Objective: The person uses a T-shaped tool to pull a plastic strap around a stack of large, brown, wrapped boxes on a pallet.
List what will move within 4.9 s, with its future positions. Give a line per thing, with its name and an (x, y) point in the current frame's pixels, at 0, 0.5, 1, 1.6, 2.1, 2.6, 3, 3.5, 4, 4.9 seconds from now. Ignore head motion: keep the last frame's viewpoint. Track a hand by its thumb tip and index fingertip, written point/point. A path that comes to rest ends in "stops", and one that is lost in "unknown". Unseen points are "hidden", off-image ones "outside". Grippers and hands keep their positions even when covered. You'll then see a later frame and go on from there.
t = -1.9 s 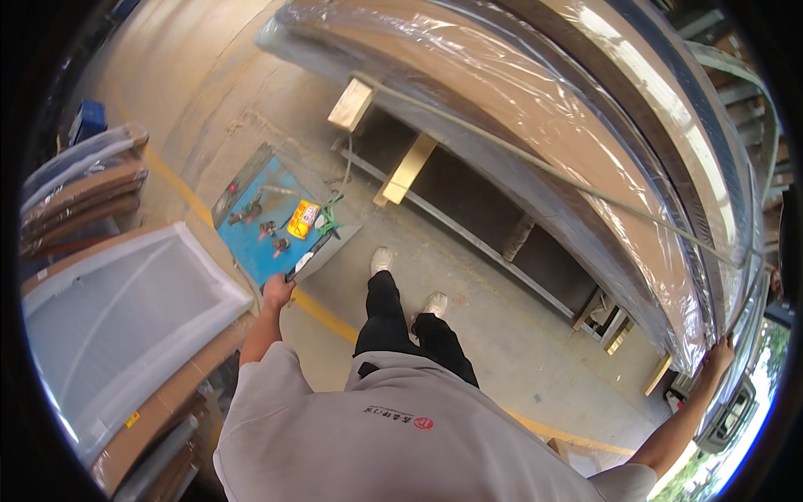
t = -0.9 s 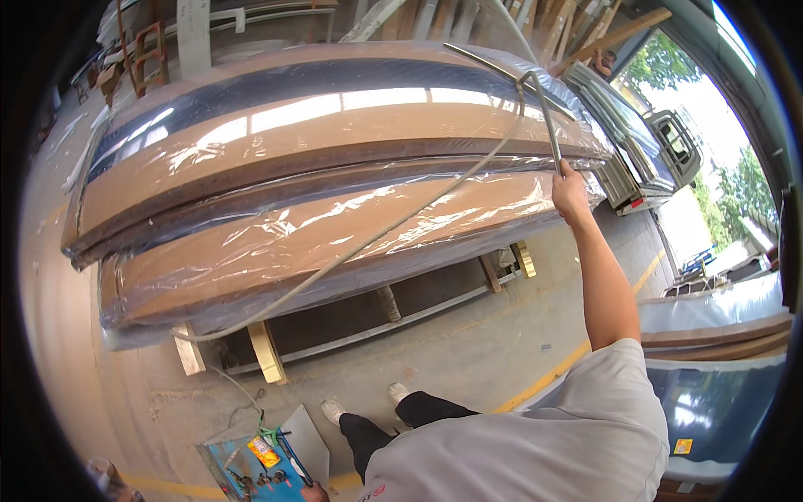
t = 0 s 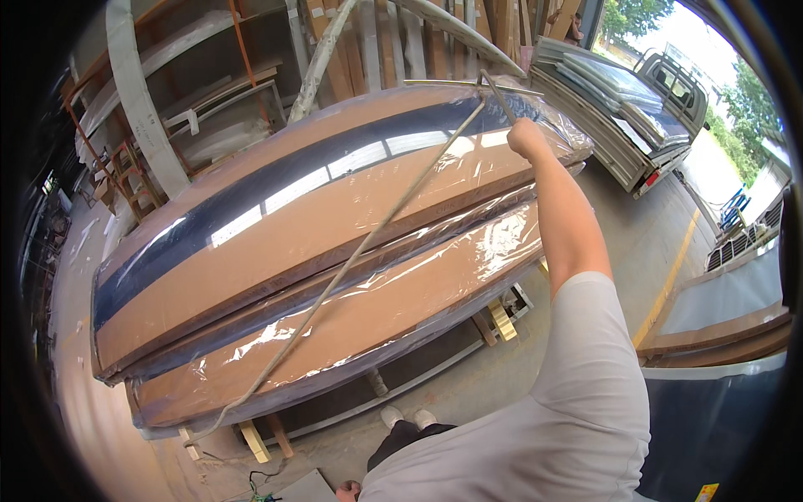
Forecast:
T-shaped metal wand with hose: (496, 94) (509, 83) (511, 80) (579, 111) (554, 97) (608, 158) (599, 147) (576, 201) (551, 205) (419, 242)
left hand: (356, 479)/(357, 480) (371, 446)/(372, 448) (396, 424)/(396, 428) (400, 411)/(399, 415) (399, 417)/(399, 421) (375, 457)/(377, 460) (398, 458)/(403, 461) (406, 467)/(409, 469) (411, 442)/(413, 443) (414, 453)/(418, 454)
right hand: (515, 135)/(515, 136) (544, 120)/(539, 119) (543, 113)/(538, 110) (608, 167)/(605, 166) (584, 144)/(576, 134) (634, 230)/(632, 214) (625, 222)/(623, 206) (614, 318)/(614, 289) (608, 333)/(608, 307) (512, 355)/(503, 325)

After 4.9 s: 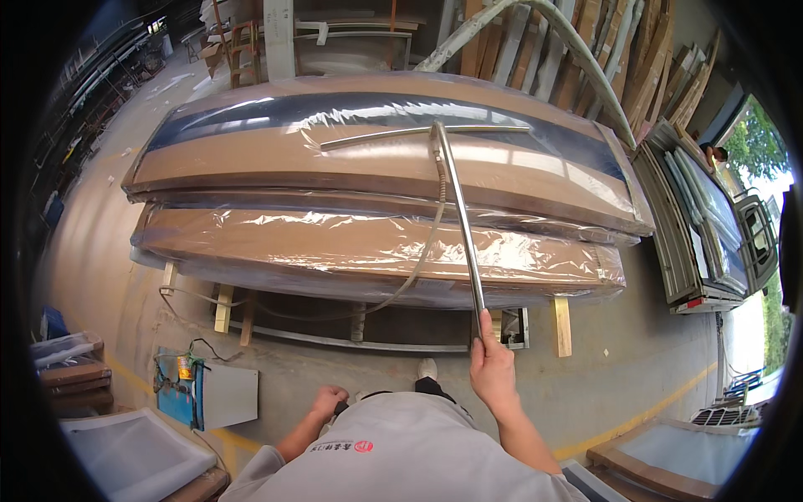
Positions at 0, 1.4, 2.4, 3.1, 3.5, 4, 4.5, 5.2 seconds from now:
T-shaped metal wand with hose: (457, 201) (457, 104) (202, 193) (133, 176) (125, 157) (149, 114) (156, 111) (227, 91)
left hand: (345, 395)/(347, 398) (330, 421)/(334, 422) (301, 444)/(306, 444) (242, 422)/(248, 422) (214, 409)/(220, 411) (219, 415)/(225, 418) (214, 409)/(221, 412) (195, 387)/(200, 390)
right hand: (478, 346)/(486, 313) (480, 178)/(478, 154) (225, 258)/(224, 249) (147, 216)/(148, 216) (131, 183)/(132, 182) (151, 140)/(148, 139) (164, 126)/(162, 125) (245, 118)/(257, 104)

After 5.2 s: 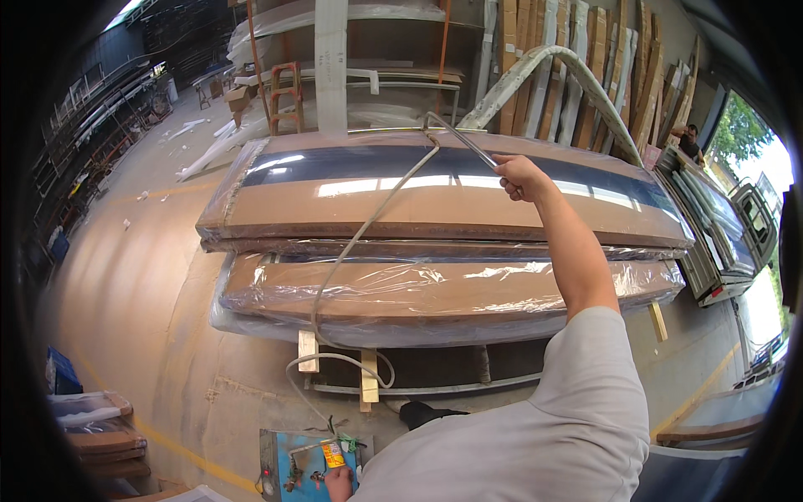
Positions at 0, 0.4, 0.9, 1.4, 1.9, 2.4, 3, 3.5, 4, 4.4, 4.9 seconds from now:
T-shaped metal wand with hose: (454, 134) (552, 179) (605, 175) (657, 197) (677, 238) (623, 272) (543, 271) (417, 256) (313, 486) (308, 484) outside
left hand: (342, 471)/(346, 472) (356, 467)/(361, 468) (389, 460)/(394, 462) (461, 440)/(463, 444) (472, 455)/(476, 457) outside outside (438, 483)/(435, 481) outside (343, 496)/(348, 496) outside
right hand: (497, 171)/(493, 158) (587, 244)/(582, 224) (623, 223)/(618, 213) (666, 244)/(667, 235) (676, 303)/(677, 291) (620, 359)/(623, 339) (547, 373)/(554, 349) (448, 332)/(443, 302) outside outside outside

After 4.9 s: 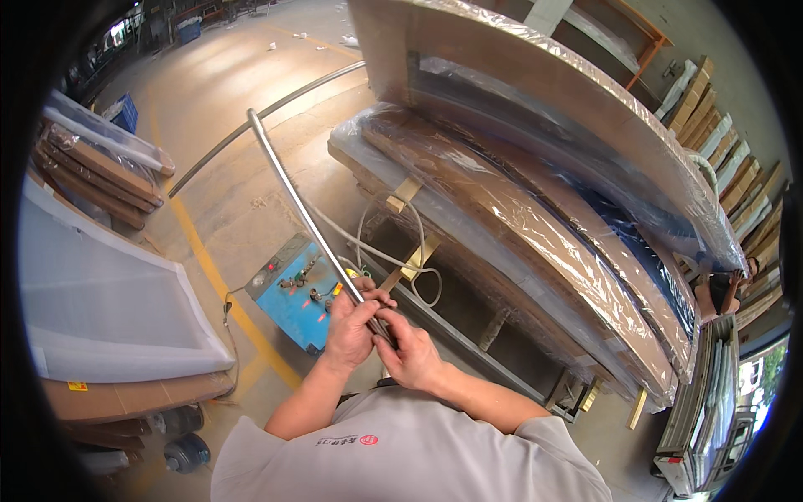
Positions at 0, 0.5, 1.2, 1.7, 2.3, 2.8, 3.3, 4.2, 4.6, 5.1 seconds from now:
T-shaped metal wand with hose: (299, 207) (204, 261) (223, 167) (275, 140) (518, 87) (626, 139) (590, 151) (592, 156) (578, 211) (581, 222)
plastic-wrapped dark panel with cardboard edges: (577, 113) (527, 161) (543, 194) (542, 185) (522, 184) (525, 220) (563, 235) (537, 202) (530, 165) (530, 165)
left hand: (374, 306)/(372, 286) (264, 319)/(257, 305) (283, 277)/(276, 258) (341, 241)/(335, 221) (330, 188)/(338, 187) (308, 164)/(321, 180) (359, 105)/(364, 117) (367, 98)/(362, 104) (417, 166)/(420, 167) (545, 291)/(546, 300)
right hand: (377, 343)/(379, 314) (501, 191)/(502, 173) (476, 242)/(478, 226) (447, 273)/(440, 265) (517, 204)/(518, 207) (578, 229)/(575, 230) (553, 221)/(549, 225) (561, 234)/(559, 239) (562, 311)/(558, 308) (560, 320)/(569, 297)

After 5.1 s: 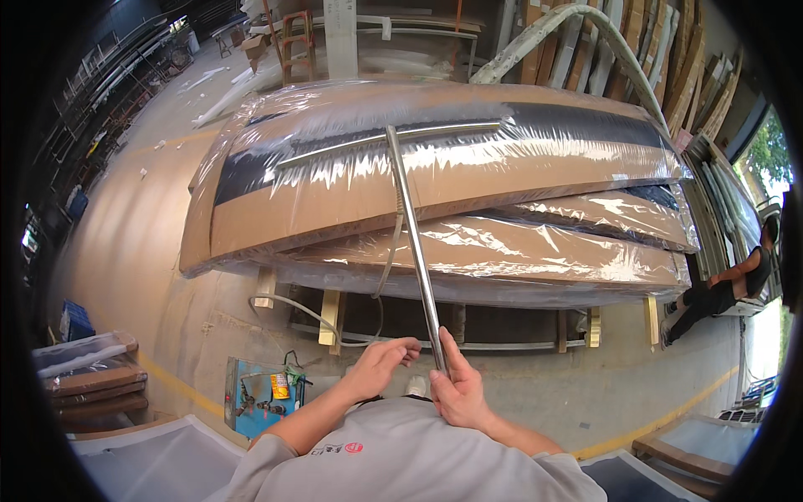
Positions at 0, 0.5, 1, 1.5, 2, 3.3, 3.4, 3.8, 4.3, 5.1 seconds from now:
T-shaped metal wand with hose: (412, 226) (364, 267) (294, 267) (220, 235) (227, 240) (197, 158) (199, 164) (212, 216) (342, 280) (468, 279)
left hand: (401, 349)/(417, 348) (420, 364)/(435, 365) (366, 349)/(376, 351) (260, 275)/(267, 283) (272, 300)/(283, 308) (219, 170)/(219, 181) (223, 180)/(225, 191) (257, 256)/(270, 267) (411, 367)/(424, 380) (490, 391)/(493, 400)
right hand: (436, 374)/(444, 331) (448, 403)/(441, 364) (392, 382)/(380, 344) (260, 306)/(265, 272) (266, 335)/(273, 295) (211, 191)/(208, 182) (215, 201)/(214, 188) (253, 289)/(260, 254) (412, 401)/(412, 361) (485, 417)/(495, 386)

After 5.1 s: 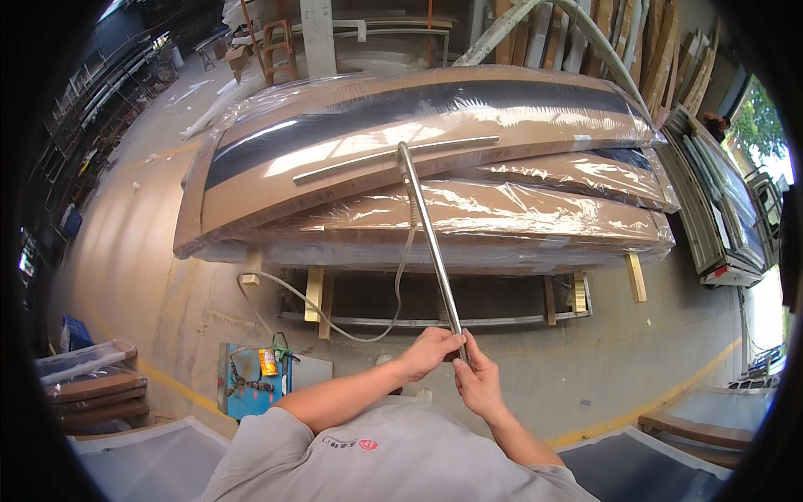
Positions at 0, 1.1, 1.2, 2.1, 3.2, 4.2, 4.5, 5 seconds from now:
T-shaped metal wand with hose: (427, 226) (352, 108) (341, 109) (378, 102) (597, 133) (648, 126) (654, 119) (664, 136)
left hand: (460, 338)/(466, 349) (291, 182)/(295, 158) (274, 189)/(278, 164) (417, 208)/(413, 183) (480, 213)/(483, 209) (500, 213)/(505, 215) (543, 189)/(546, 190) (520, 213)/(511, 202)
right hand: (456, 362)/(463, 331) (308, 162)/(297, 168) (290, 166)/(278, 173) (394, 195)/(388, 200) (590, 181)/(589, 172) (645, 162)/(645, 156) (655, 151)/(653, 147) (674, 183)/(674, 176)

